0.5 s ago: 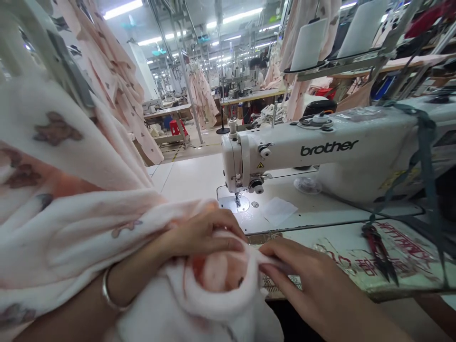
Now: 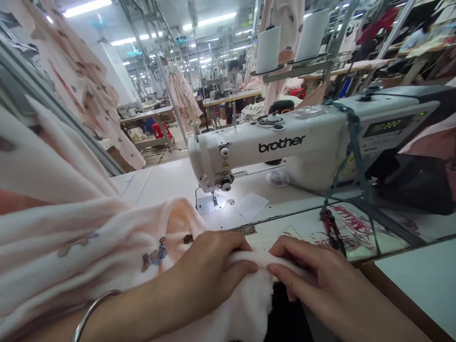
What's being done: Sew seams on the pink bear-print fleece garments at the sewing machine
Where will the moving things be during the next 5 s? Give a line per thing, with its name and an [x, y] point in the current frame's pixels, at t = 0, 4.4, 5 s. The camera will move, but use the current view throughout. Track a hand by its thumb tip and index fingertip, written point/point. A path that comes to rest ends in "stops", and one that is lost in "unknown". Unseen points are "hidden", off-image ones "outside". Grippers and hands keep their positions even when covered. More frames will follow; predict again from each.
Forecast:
pink bear-print fleece garment: [121, 252] [69, 259] [81, 252]
left hand: [254, 268]/[252, 266] [172, 261]/[175, 256] [178, 254]/[179, 255]
right hand: [270, 262]/[275, 275] [194, 263]/[215, 268] [206, 248]/[201, 252]

